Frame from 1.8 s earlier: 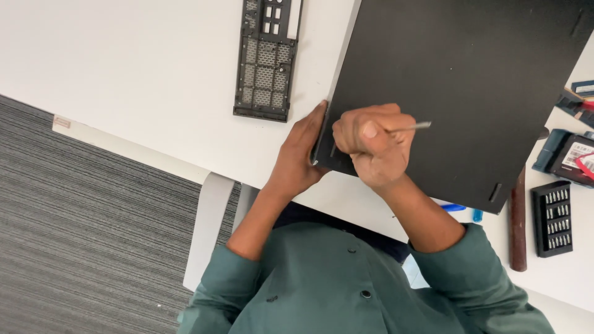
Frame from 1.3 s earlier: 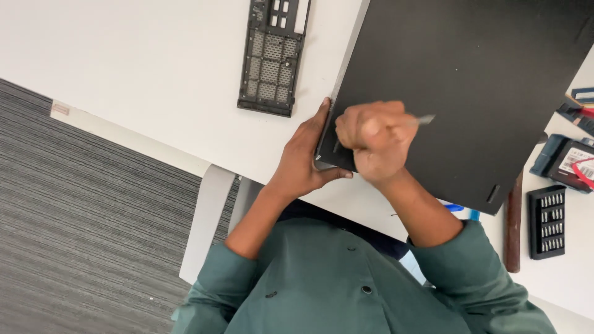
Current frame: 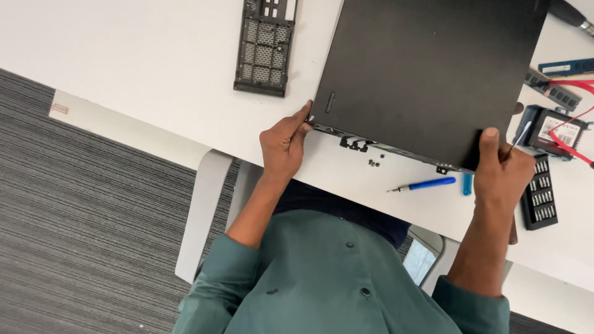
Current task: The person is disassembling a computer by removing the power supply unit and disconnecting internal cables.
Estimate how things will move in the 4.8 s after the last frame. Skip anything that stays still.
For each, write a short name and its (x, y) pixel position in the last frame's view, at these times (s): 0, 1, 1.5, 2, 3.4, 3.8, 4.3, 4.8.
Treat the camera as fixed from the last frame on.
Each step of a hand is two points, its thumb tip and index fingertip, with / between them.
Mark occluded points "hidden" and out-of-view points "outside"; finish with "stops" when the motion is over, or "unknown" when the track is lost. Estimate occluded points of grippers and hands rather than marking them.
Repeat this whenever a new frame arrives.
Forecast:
black desktop computer case: (432, 65) (558, 23) outside outside outside outside outside outside
red-handled screwdriver: (509, 153) outside outside outside outside outside (419, 55) outside
left hand: (310, 125)/(310, 103) (409, 90)/outside (428, 52)/outside (429, 5)/outside outside (412, 6)/outside outside outside
right hand: (498, 139)/(489, 151) outside outside outside outside outside (410, 55)/(418, 44) outside

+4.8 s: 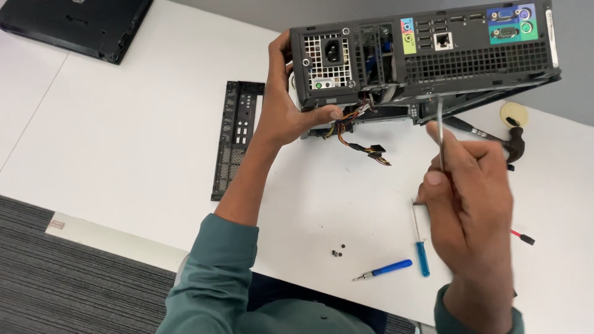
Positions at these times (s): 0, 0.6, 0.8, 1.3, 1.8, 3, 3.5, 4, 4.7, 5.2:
black desktop computer case: (422, 60) (419, 61) (416, 69) (413, 82) (413, 84) (415, 80) (415, 83) (413, 87) (412, 104) (408, 103)
red-handled screwdriver: (443, 167) (409, 92) (400, 115) (405, 134) (397, 131) (395, 130) (394, 133) (364, 151) (483, 118) (466, 147)
left hand: (339, 118)/(296, 35) (346, 124)/(305, 35) (347, 133)/(306, 51) (353, 145)/(310, 59) (353, 145)/(311, 62) (353, 138)/(310, 56) (350, 140)/(311, 60) (350, 149)/(315, 64) (356, 158)/(323, 73) (353, 172)/(321, 85)
right hand: (435, 168)/(434, 126) (414, 92)/(388, 85) (406, 127)/(377, 102) (403, 156)/(387, 120) (402, 148)/(383, 121) (399, 141)/(380, 114) (390, 134)/(380, 120) (339, 153)/(339, 113) (475, 108)/(439, 114) (481, 122)/(457, 167)

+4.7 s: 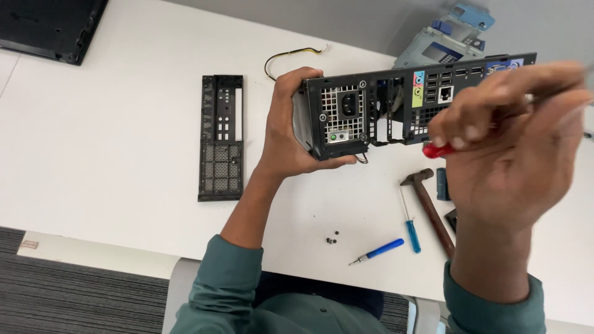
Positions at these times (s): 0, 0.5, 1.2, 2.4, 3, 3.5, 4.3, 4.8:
black desktop computer case: (413, 104) (410, 104) (415, 92) (418, 99) (416, 101) (416, 108) (357, 64) (356, 70)
red-handled screwdriver: (497, 125) (487, 163) (481, 130) (483, 124) (527, 121) (495, 224) (372, 202) (378, 208)
left hand: (356, 162)/(316, 75) (355, 177)/(315, 89) (378, 178)/(318, 91) (381, 171)/(317, 93) (380, 174)/(315, 93) (369, 182)/(313, 100) (309, 93)/(245, 35) (300, 114)/(237, 58)
right hand: (489, 116)/(449, 121) (510, 144)/(475, 180) (494, 125)/(468, 172) (438, 110)/(426, 136) (488, 101)/(484, 136) (493, 209)/(475, 238) (368, 209)/(370, 198) (305, 157)/(329, 124)

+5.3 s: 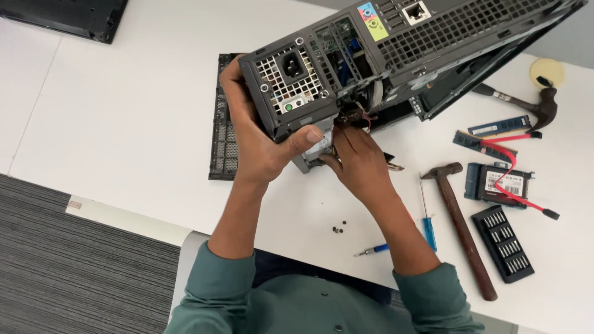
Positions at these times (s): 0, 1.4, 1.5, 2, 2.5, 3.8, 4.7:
black desktop computer case: (394, 60) (410, 72) (409, 74) (413, 73) (423, 76) (435, 78) (424, 77)
left hand: (317, 133)/(259, 59) (317, 139)/(262, 66) (317, 140)/(263, 64) (320, 142)/(264, 63) (325, 148)/(272, 66) (336, 171)/(285, 78) (332, 165)/(280, 79)
right hand: (323, 158)/(333, 130) (323, 162)/(331, 150) (324, 161)/(331, 147) (326, 162)/(331, 149) (331, 165)/(335, 155) (347, 161)/(344, 151) (349, 164)/(343, 156)

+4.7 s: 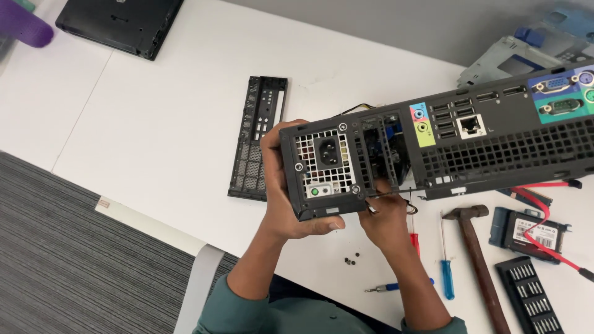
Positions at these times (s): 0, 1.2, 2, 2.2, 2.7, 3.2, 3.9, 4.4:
black desktop computer case: (445, 141) (424, 154) (412, 160) (423, 158) (459, 145) (386, 169) (364, 195) (408, 271)
left hand: (343, 220)/(298, 126) (351, 225)/(284, 164) (357, 216)/(302, 143) (355, 212)/(310, 145) (354, 208)/(306, 139) (295, 144)/(292, 116) (295, 188)/(294, 130) outside/(296, 242)
right hand: (362, 200)/(357, 191) (363, 202)/(360, 193) (364, 200)/(365, 190) (381, 202)/(384, 187) (492, 173)/(518, 149) (486, 178)/(509, 162) (449, 207)/(462, 188) (406, 205)/(422, 174)

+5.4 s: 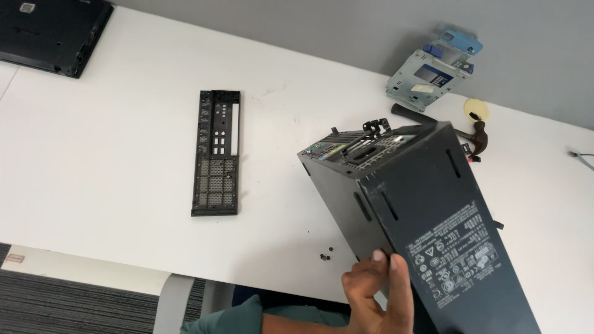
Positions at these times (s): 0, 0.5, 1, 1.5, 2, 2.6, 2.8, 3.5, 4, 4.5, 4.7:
black desktop computer case: (427, 237) (417, 227) (396, 223) (399, 221) (329, 183) (321, 174) (311, 173) (314, 169) (301, 163) (331, 170) (354, 174)
teal-handled screwdriver: (408, 253) (408, 253) (408, 253) (408, 253) (408, 253) (408, 253) (408, 253) (408, 253) (408, 240) (411, 245) (413, 248)
left hand: (400, 282)/(398, 257) (446, 290)/(362, 218) (410, 259)/(334, 200) (411, 257)/(336, 201) (334, 185)/(278, 136) (276, 160)/(273, 152) (264, 156)/(266, 155) (261, 167)/(264, 141) (253, 168)/(264, 139) (282, 193)/(266, 168) (325, 222)/(308, 188)
right hand: (380, 193)/(386, 173) (373, 193)/(378, 173) (373, 193)/(377, 172) (373, 166)/(378, 141) (382, 180)/(388, 156) (395, 177)/(414, 148) (387, 181)/(406, 152) (385, 181)/(405, 158) (401, 257)/(426, 242) (419, 256)/(432, 243) (419, 255)/(435, 242)

